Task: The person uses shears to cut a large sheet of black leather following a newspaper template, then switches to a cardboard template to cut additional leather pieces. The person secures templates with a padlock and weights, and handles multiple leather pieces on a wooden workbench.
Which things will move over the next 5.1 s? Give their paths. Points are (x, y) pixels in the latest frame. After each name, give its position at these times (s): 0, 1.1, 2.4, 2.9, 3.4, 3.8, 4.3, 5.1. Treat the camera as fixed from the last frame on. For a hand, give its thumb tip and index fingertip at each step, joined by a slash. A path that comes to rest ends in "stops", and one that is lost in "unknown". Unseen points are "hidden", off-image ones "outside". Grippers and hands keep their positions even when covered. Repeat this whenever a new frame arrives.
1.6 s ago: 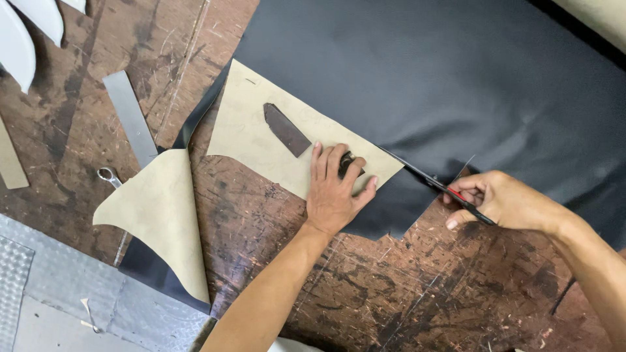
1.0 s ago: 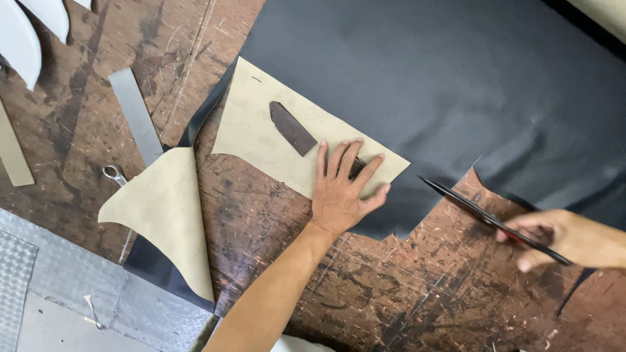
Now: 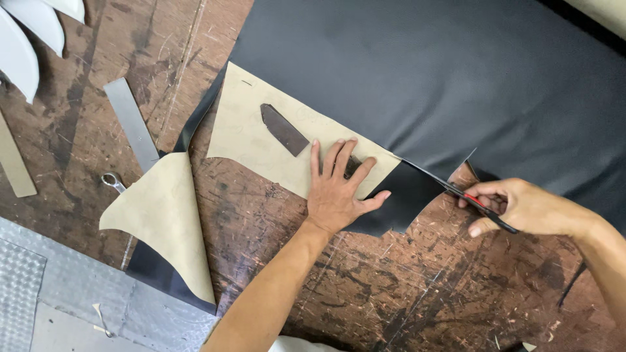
shears with red and black handles: (454, 190) (436, 180) (420, 170) (397, 155) (387, 146) (380, 140) (354, 123) (325, 104)
left hand: (387, 193)/(371, 159) (372, 179)/(367, 157) (371, 178)/(359, 156) (371, 177)/(357, 153) (297, 119)/(272, 94) (295, 115)/(264, 86) (294, 115)/(255, 81) (294, 113)/(245, 79)
right hand: (467, 233)/(465, 207) (449, 224)/(449, 196) (430, 215)/(439, 195) (410, 199)/(419, 180) (395, 190)/(403, 170) (384, 181)/(393, 158) (359, 165)/(368, 143) (330, 143)/(341, 120)

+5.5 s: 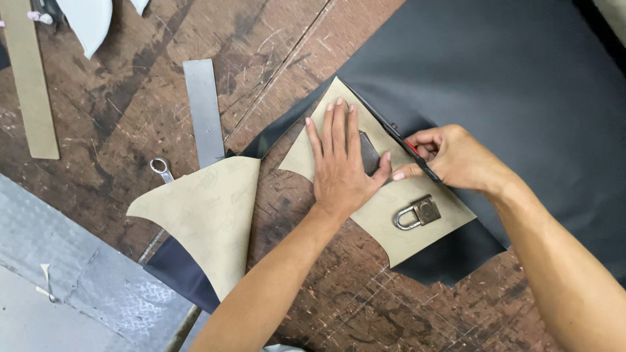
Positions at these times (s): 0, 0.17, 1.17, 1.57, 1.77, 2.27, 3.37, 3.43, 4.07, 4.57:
shears with red and black handles: (394, 134) (391, 132) outside outside outside (161, 315) outside outside (303, 344) outside
metal padlock: (418, 213) (418, 213) (418, 213) (418, 213) (418, 213) (418, 213) (418, 213) (418, 213) (418, 213) (382, 188)
flat dark pointed metal weight: (369, 154) (369, 154) (369, 154) (369, 154) (369, 154) (369, 154) (369, 154) (369, 154) (369, 154) (315, 166)
beige-backed black leather template piece: (377, 186) (377, 186) (377, 186) (377, 186) (377, 186) (377, 186) (377, 186) (377, 186) (339, 141) (341, 165)
left hand: (388, 155)/(349, 107) (389, 157)/(350, 110) (348, 248)/(339, 217) (249, 239)/(204, 210) (250, 252)/(204, 223) (213, 266)/(184, 241) (273, 332)/(290, 308) (274, 338)/(285, 324) (250, 139)/(261, 133) (258, 195)/(276, 193)
right hand: (395, 178)/(401, 158) (393, 173)/(400, 153) outside (333, 335)/(345, 315) (288, 272)/(310, 254) (261, 233)/(284, 224) (315, 323)/(320, 319) (310, 321)/(318, 316) (291, 317)/(300, 314) (281, 321)/(290, 318)

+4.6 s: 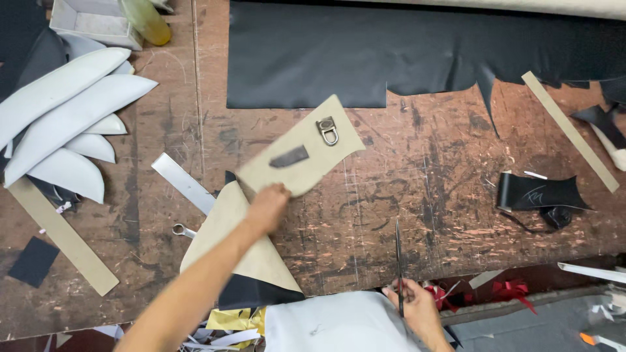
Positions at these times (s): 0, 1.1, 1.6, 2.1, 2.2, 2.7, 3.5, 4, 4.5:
shears with red and black handles: (399, 271) (323, 216) (348, 206) (430, 166) (440, 161) (465, 168) stops
metal padlock: (328, 131) (324, 166) (333, 161) (334, 162) (327, 174) (381, 185) (428, 140) stops
flat dark pointed metal weight: (290, 157) (330, 209) (335, 209) (348, 208) (355, 213) (394, 199) (448, 179) stops
beige-backed black leather template piece: (303, 150) (336, 192) (338, 192) (342, 192) (343, 195) (397, 198) (376, 204) (339, 179) (307, 177)
black leather panel with curved edge: hidden hidden hidden hidden hidden hidden (438, 233) (405, 206) (405, 206)
white marking pencil: (535, 175) (535, 175) (535, 175) (535, 175) (535, 175) (535, 175) (535, 175) (546, 172) (410, 213)
left hand: (279, 208)/(287, 196) (327, 266)/(322, 245) (336, 261)/(333, 239) (360, 253)/(361, 237) (378, 251)/(378, 237) (453, 243)/(444, 239) (427, 243)/(424, 232) (315, 190)/(307, 183) (378, 221)/(380, 194)
right hand: (385, 291)/(391, 287) (324, 243)/(325, 241) (350, 232)/(352, 229) (429, 193)/(445, 183) (442, 189)/(455, 169) (383, 208)/(374, 184) (518, 166)/(512, 151) (547, 169)/(549, 165) (414, 214)/(410, 208)

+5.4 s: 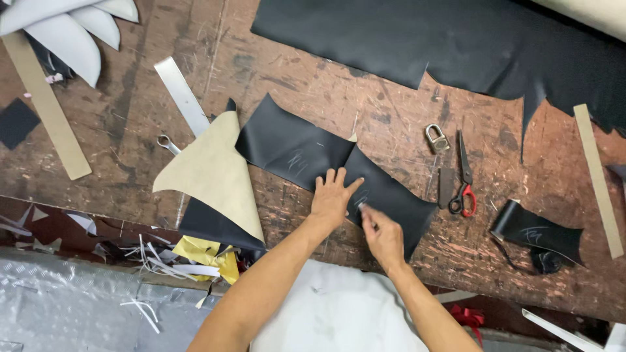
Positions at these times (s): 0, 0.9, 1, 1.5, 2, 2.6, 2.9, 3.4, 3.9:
beige-backed black leather template piece: (293, 149) (295, 147) (295, 144) (335, 167) (504, 291) outside outside outside hidden
black leather panel with curved edge: (389, 202) (374, 200) (372, 199) (365, 199) (486, 259) outside outside outside hidden
white marking pencil: (367, 213) (430, 237) (428, 233) hidden hidden hidden hidden hidden hidden
left hand: (344, 212)/(361, 178) (268, 129)/(247, 106) (266, 127)/(250, 105) (341, 191)/(334, 184) (454, 295)/(466, 291) outside (625, 335)/(623, 334) (619, 264)/(621, 260) outside
right hand: (367, 211)/(367, 202) (428, 244)/(426, 230) (420, 240)/(421, 229) (390, 228)/(398, 218) (540, 330)/(535, 314) outside outside outside outside

